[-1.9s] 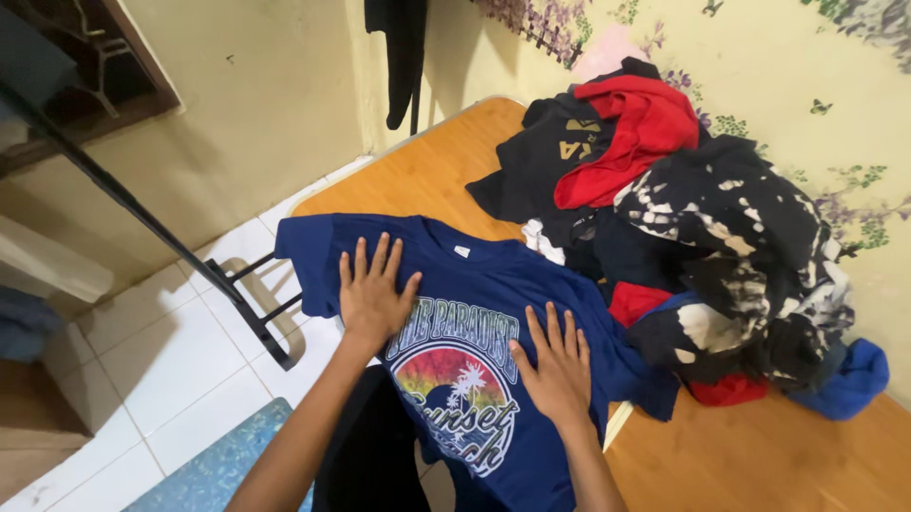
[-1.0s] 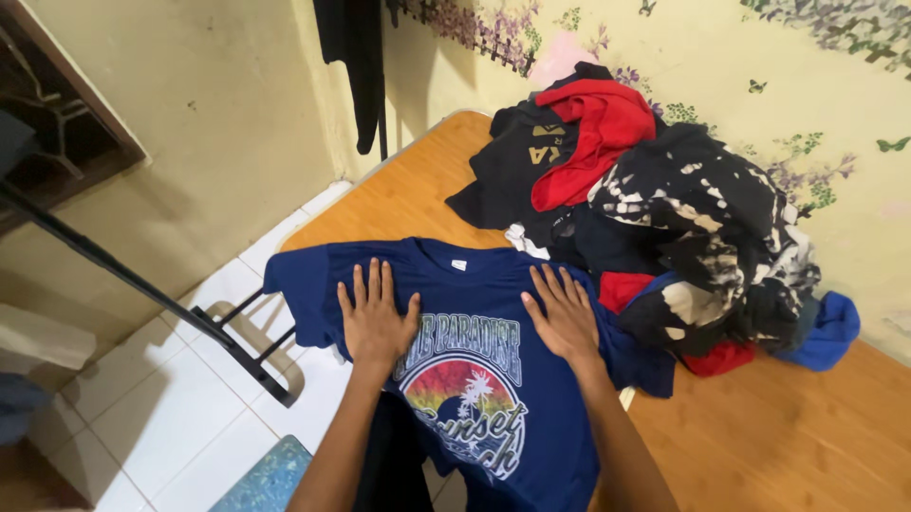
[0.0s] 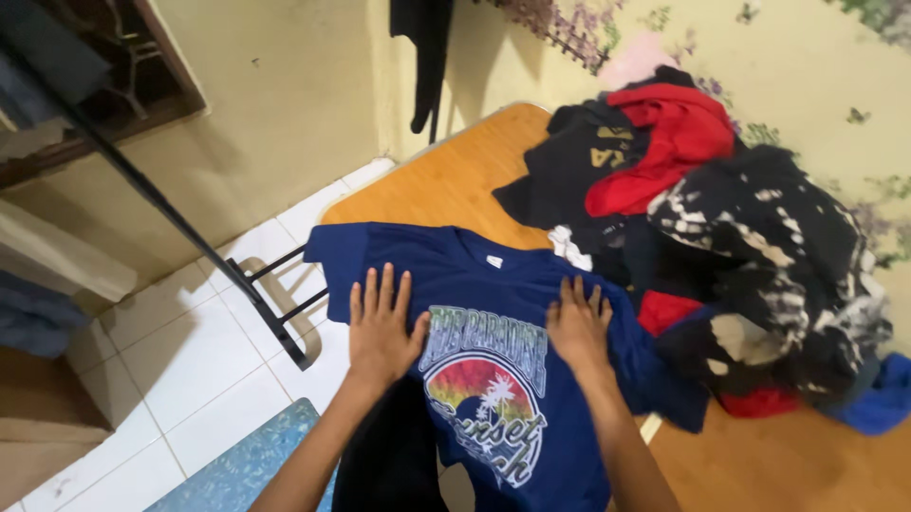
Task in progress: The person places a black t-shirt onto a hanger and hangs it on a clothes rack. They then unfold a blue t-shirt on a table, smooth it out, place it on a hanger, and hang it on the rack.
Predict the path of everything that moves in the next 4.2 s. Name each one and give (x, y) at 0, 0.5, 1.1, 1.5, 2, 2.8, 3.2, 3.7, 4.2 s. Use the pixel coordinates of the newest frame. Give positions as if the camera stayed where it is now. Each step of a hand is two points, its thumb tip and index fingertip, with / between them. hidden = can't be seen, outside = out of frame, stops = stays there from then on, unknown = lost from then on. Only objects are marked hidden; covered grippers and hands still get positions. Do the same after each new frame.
left hand: (426, 314)/(404, 272) (425, 293)/(413, 258) (408, 259)/(391, 225) (406, 258)/(391, 224) (402, 264)/(390, 222) (530, 353)/(522, 307) (549, 337)/(538, 300) (561, 310)/(565, 275) (562, 325)/(561, 285)
right hand: (549, 303)/(565, 274) (435, 297)/(433, 260) (444, 298)/(447, 260) (533, 314)/(552, 279) (544, 365)/(554, 323) (568, 320)/(572, 287) (572, 307)/(580, 276) (618, 368)/(628, 331) (673, 376)/(678, 345)

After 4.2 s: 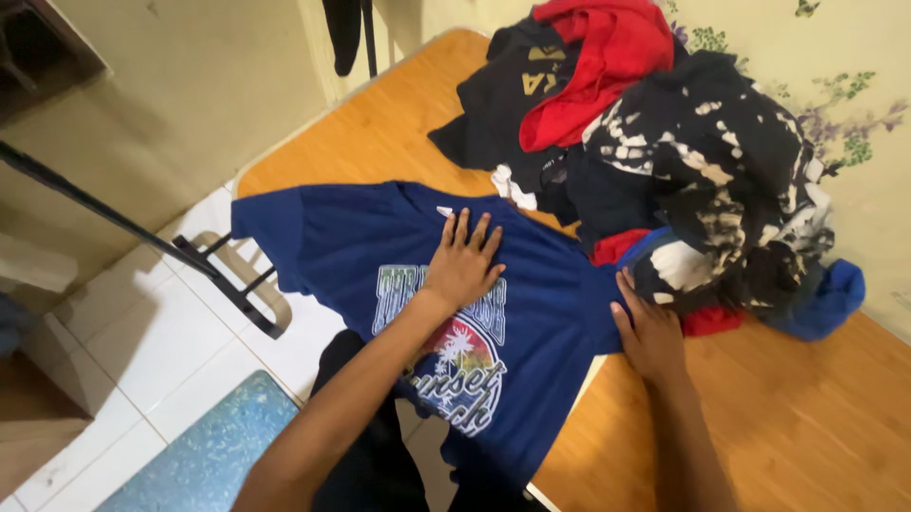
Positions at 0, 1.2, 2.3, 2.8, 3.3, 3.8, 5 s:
navy blue printed t-shirt: (447, 313) (451, 323) (423, 297) (431, 284) (429, 269) (424, 276) (432, 308)
left hand: (507, 268)/(503, 227) (407, 303)/(394, 260) (333, 236)/(318, 193) (348, 212)/(330, 169) (352, 185)/(337, 144) (408, 285)/(390, 243) (401, 276)/(390, 233)
right hand: (618, 307)/(623, 276) (536, 332)/(541, 294) (457, 278)/(462, 234) (478, 249)/(488, 209) (483, 235)/(496, 197) (456, 385)/(455, 333) (470, 358)/(492, 316)

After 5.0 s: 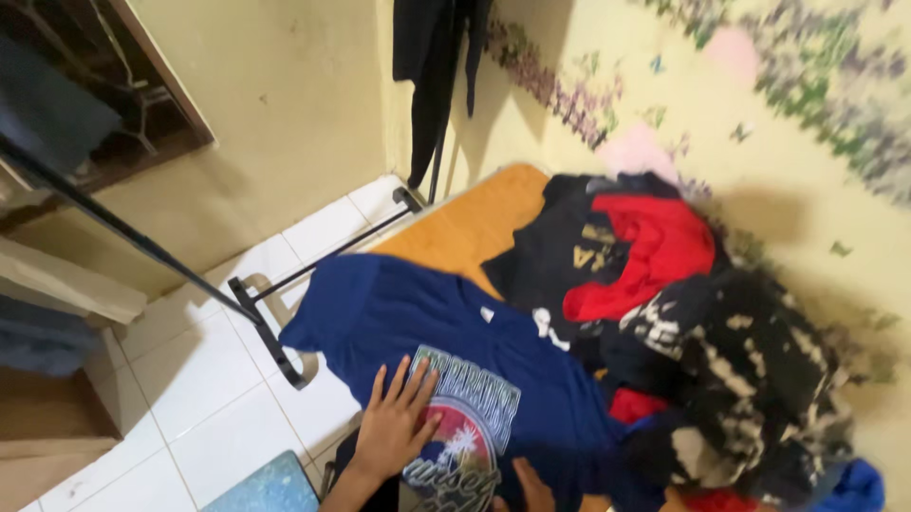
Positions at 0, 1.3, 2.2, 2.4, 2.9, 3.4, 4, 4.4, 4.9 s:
left hand: (437, 417)/(433, 373) (300, 202)/(308, 199) outside outside outside outside outside outside outside
right hand: (488, 490)/(515, 447) (416, 282)/(429, 245) outside outside outside outside outside outside outside

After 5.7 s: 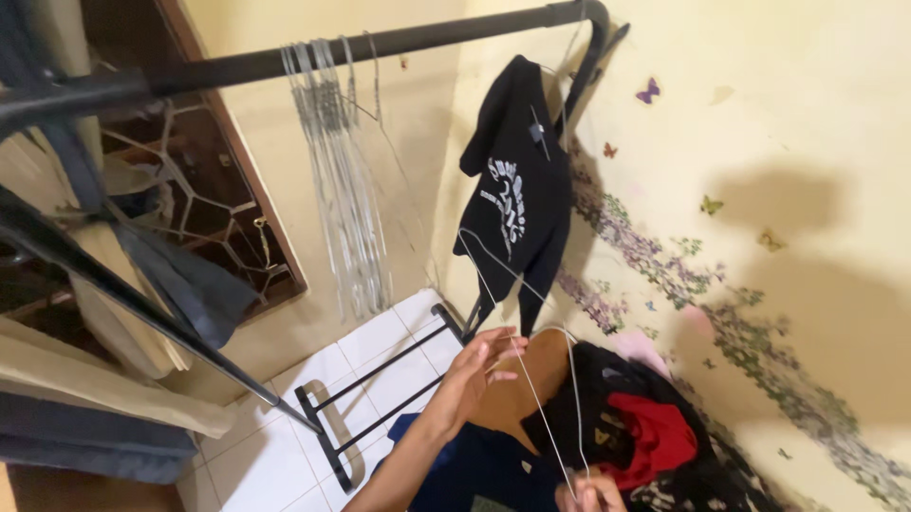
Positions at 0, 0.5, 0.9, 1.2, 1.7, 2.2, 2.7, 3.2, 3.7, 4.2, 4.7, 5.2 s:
silver wire hanger: (538, 356) (536, 457) outside outside outside outside outside outside outside outside outside outside
left hand: (486, 341)/(514, 326) (492, 405)/(528, 422) (519, 484)/outside outside outside outside (499, 504)/(501, 485) (507, 508)/(497, 474) (510, 510)/(498, 474) (510, 507)/(498, 472) stops
right hand: (584, 476)/(576, 465) outside outside outside outside outside outside outside outside outside outside outside

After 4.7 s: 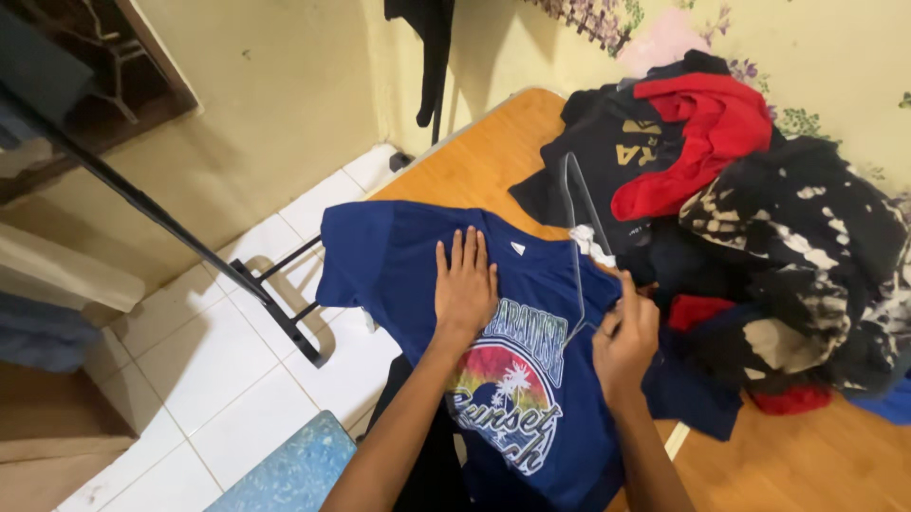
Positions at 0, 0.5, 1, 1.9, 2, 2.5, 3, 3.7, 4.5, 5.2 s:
navy blue printed t-shirt: (512, 344) (512, 344) (513, 349) (511, 341) (504, 340) (500, 340) (504, 341) (508, 331) (519, 336) (507, 325)
silver wire hanger: (598, 277) (603, 313) (604, 308) (585, 281) (582, 280) (551, 244) (624, 228) (625, 230) (582, 220) (554, 223)
left hand: (491, 262)/(474, 228) (492, 263)/(478, 229) (481, 259)/(476, 227) (483, 214)/(474, 208) (478, 214)/(470, 210) (458, 205)/(449, 203) (477, 253)/(478, 225) (477, 232)/(475, 222) (475, 221)/(475, 214) (463, 203)/(465, 196)
right hand: (617, 303)/(624, 268) (618, 333)/(620, 297) (629, 329)/(629, 304) (616, 316)/(616, 275) (603, 312)/(605, 270) (541, 245)/(548, 228) (609, 281)/(609, 256) (572, 213)/(562, 208) (573, 254)/(567, 267) (537, 256)/(533, 257)

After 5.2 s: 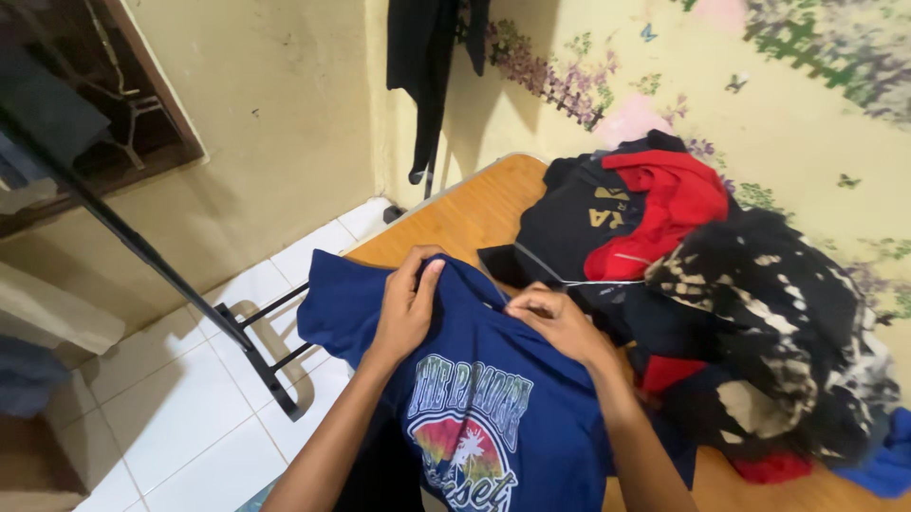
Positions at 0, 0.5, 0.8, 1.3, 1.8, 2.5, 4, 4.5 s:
navy blue printed t-shirt: (481, 384) (477, 378) (470, 395) (494, 441) (511, 469) (502, 498) (518, 499) outside
silver wire hanger: (530, 282) (530, 289) (537, 313) (561, 348) (596, 395) (580, 408) (549, 385) (577, 414)
left hand: (438, 262)/(441, 255) (445, 242)/(437, 200) (433, 251)/(413, 202) (471, 284)/(473, 270) (477, 303)/(476, 287) (486, 326)/(472, 311) (508, 361)/(495, 358) (551, 399)/(535, 372)
right hand: (513, 314)/(509, 314) (536, 345)/(532, 337) (543, 364)/(541, 358) (572, 417)/(563, 405) (630, 393)/(606, 367) (598, 424)/(570, 407) (663, 475)/(669, 453) (648, 456)/(649, 440)

